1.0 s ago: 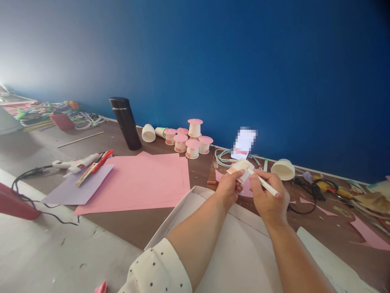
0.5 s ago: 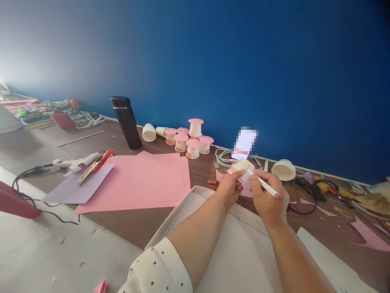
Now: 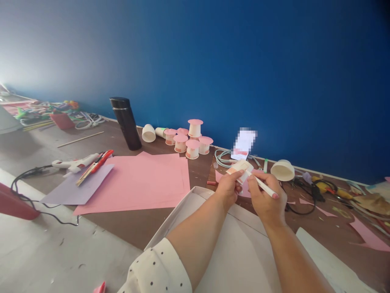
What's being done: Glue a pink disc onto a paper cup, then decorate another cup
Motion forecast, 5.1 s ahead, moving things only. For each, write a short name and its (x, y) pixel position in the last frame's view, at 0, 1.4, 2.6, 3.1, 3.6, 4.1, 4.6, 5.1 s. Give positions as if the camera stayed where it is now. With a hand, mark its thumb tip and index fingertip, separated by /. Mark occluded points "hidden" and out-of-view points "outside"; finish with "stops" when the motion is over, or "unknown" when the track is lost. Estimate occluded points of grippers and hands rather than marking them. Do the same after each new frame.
white marker with pink end: (264, 186) (270, 186) (268, 186) (266, 184) (266, 184) (274, 186) stops
left hand: (245, 170)/(240, 173) (251, 172)/(247, 171) stops
right hand: (252, 178)/(253, 175) (256, 176)/(258, 174) (255, 176)/(257, 174) (255, 177)/(256, 174) (256, 177)/(257, 174) (261, 176)/(264, 172) stops

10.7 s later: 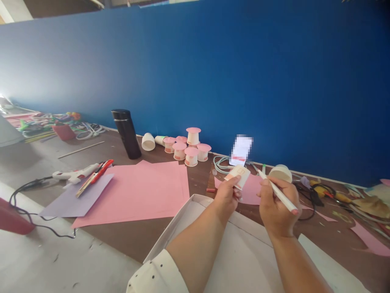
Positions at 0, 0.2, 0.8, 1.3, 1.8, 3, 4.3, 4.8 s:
white marker with pink end: (277, 191) (274, 191) (267, 191) stops
left hand: (240, 175)/(236, 177) (236, 173)/(234, 175) (234, 172)/(233, 173) (239, 174)/(237, 175) (247, 178)/(243, 178) stops
right hand: (264, 182)/(268, 177) (262, 183)/(266, 177) (257, 182)/(258, 178) stops

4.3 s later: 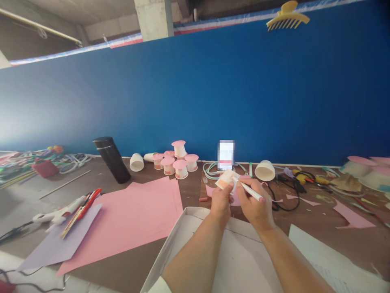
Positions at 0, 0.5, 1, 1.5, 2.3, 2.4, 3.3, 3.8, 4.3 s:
small white paper cup with pink drawing: (227, 180) (227, 181) (227, 180) (227, 180) (227, 181) (227, 181) (226, 181) (224, 181) (219, 177)
white marker with pink end: (249, 190) (249, 190) (249, 190) (249, 190) (249, 190) (249, 190) (249, 190) (258, 188) (251, 186)
left hand: (234, 181)/(233, 181) (234, 182)/(233, 182) (234, 182)/(232, 182) (233, 181)/(231, 182) (233, 181)/(230, 182) (232, 181)/(230, 182) (230, 181)/(227, 183) (225, 179)/(223, 182) (222, 178)/(221, 178)
right hand: (240, 184)/(240, 180) (240, 184)/(240, 181) (240, 184)/(240, 182) (240, 184)/(239, 182) (239, 184)/(240, 181) (240, 184)/(239, 181) (239, 184)/(239, 181) (246, 183)/(247, 176) (243, 182)/(243, 177)

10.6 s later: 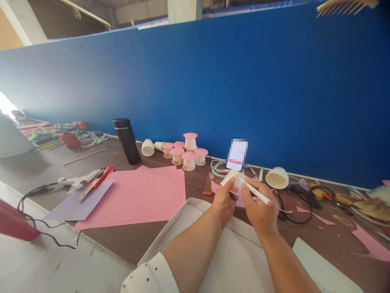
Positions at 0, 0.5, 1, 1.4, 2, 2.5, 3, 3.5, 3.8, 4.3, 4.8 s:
white marker with pink end: (256, 192) (256, 192) (257, 193) (258, 193) (263, 193) (264, 193) (264, 193) (263, 192) stops

